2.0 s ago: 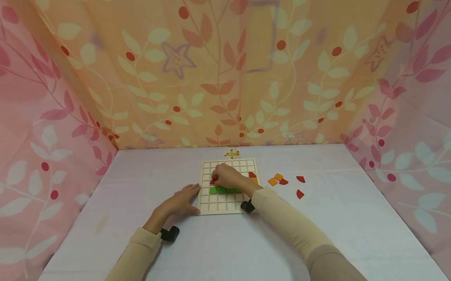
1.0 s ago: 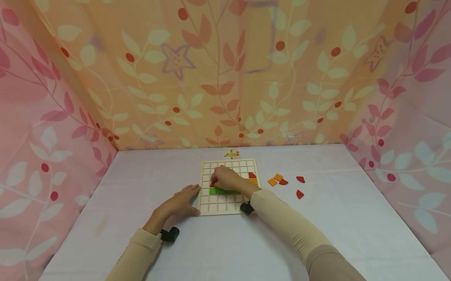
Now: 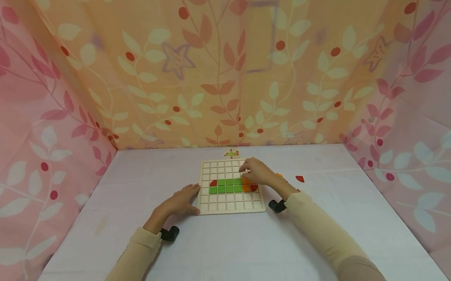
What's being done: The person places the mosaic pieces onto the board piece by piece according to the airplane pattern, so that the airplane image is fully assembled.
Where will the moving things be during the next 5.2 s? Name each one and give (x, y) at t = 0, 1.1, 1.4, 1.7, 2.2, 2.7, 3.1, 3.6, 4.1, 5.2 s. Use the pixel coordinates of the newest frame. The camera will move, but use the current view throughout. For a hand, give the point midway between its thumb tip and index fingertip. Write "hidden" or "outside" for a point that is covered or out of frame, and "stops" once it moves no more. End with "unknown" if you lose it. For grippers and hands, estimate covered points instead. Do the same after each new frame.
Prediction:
red quarter-circle tile: (300, 179) hidden hidden (303, 178) (308, 180) (309, 181) (309, 181) (309, 181) (309, 181) (285, 175)
right hand: (240, 175) (288, 176) (296, 178) (302, 180) (308, 183) (311, 183) (311, 184) (311, 184) (310, 184) (285, 176)

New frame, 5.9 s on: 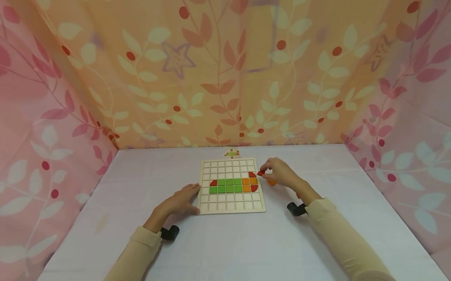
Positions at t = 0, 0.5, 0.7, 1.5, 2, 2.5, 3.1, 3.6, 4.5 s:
red quarter-circle tile: (261, 173) (242, 175) (233, 176) (209, 184) (204, 190) stops
right hand: (260, 175) (241, 177) (232, 178) (207, 186) (203, 192) (203, 194) (204, 194) (203, 191) (242, 177)

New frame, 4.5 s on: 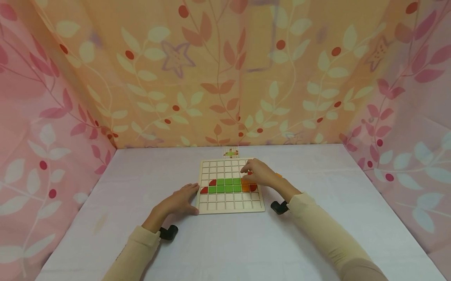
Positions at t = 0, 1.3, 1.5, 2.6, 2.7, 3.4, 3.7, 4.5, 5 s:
orange square tile: (279, 175) (278, 176) (278, 176) (277, 175) (278, 175) (274, 169) (267, 168) (246, 168) (235, 170)
right hand: (241, 177) (276, 177) (276, 177) (276, 178) (276, 177) (272, 172) (267, 170) (244, 169) (233, 173)

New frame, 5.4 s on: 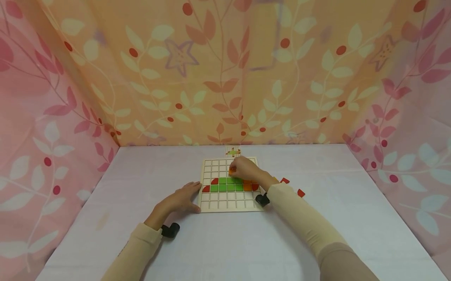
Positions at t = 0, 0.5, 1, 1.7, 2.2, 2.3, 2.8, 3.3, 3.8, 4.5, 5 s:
right hand: (229, 174) (227, 175) (228, 174) (245, 171) (263, 174) (267, 175) (278, 179) (285, 181) (284, 182) (288, 186) (290, 187)

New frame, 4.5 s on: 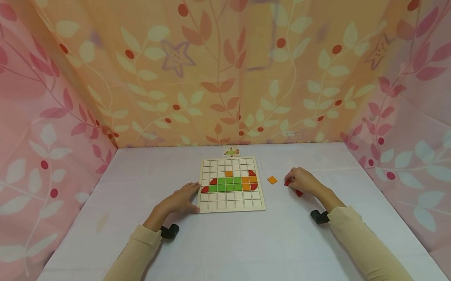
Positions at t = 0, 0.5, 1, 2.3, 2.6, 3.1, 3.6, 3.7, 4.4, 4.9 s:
red quarter-circle tile: (288, 183) (288, 183) (288, 183) (284, 177) (281, 173) (274, 167) (266, 164) (263, 163) (253, 163) (245, 163)
right hand: (287, 185) (288, 186) (288, 185) (284, 179) (280, 175) (274, 170) (264, 166) (262, 165) (252, 164) (244, 165)

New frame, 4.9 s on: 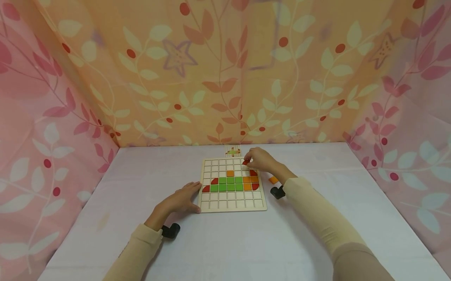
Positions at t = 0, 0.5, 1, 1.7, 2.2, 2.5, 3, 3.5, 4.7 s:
red quarter-circle tile: (246, 162) (237, 163) (233, 165) stops
right hand: (245, 164) (236, 165) (231, 167) (228, 169) (228, 169) (228, 169) (228, 168) (237, 164) (270, 182)

